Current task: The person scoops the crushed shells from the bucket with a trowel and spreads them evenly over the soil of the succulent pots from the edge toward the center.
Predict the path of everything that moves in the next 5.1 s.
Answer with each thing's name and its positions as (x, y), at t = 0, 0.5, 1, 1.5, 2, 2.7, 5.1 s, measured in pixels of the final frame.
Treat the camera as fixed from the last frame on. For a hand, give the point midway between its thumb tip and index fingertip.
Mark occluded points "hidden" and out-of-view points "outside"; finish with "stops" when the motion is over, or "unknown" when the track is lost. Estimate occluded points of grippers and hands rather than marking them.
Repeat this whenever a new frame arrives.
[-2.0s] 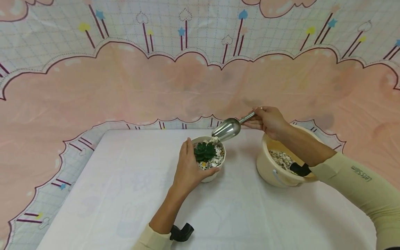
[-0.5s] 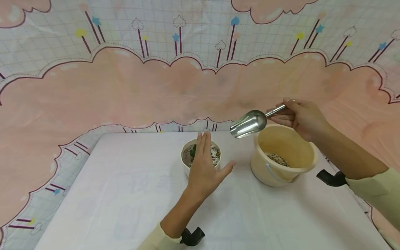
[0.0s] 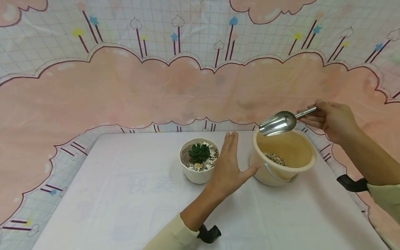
metal scoop trowel: (283, 122) (278, 133) (273, 137) (270, 142) (275, 146) (279, 147) hidden
left hand: (242, 148) (253, 151) (261, 150) stops
right hand: (304, 104) (292, 113) (275, 120) (264, 134) (269, 135) (275, 132) unknown

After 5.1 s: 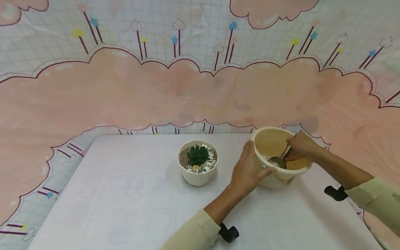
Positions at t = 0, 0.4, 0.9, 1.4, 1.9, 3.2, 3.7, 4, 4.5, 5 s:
metal scoop trowel: hidden (273, 160) (272, 159) (272, 159) (272, 155) (280, 139) (287, 137) (287, 137) (274, 119) (247, 112)
left hand: (259, 152) (259, 153) (258, 153) (259, 154) (258, 154) (258, 153) (258, 153) (258, 153) (249, 149) (221, 144)

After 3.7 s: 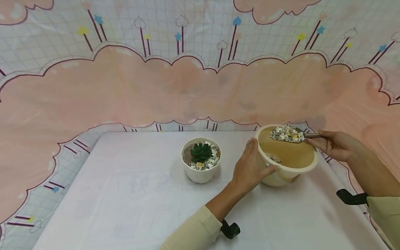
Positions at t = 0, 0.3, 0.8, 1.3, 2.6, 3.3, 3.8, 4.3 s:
metal scoop trowel: (292, 135) (292, 135) (278, 116) (251, 110) (229, 130) (227, 133) stops
beige plastic bucket: (285, 156) (285, 156) (276, 156) stops
left hand: (262, 151) (262, 151) (252, 147) (224, 142) (194, 152) stops
right hand: (309, 131) (309, 130) (294, 111) (266, 101) (242, 117) (238, 119) stops

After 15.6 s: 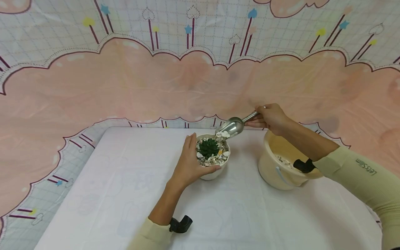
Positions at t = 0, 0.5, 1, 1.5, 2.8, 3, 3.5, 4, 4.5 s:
metal scoop trowel: (233, 126) (232, 126) (232, 126) (231, 125) (226, 125) (226, 124) (246, 110) (306, 118) (290, 154)
right hand: (248, 110) (248, 110) (247, 110) (246, 110) (243, 107) (244, 106) (272, 92) (331, 94) (295, 129)

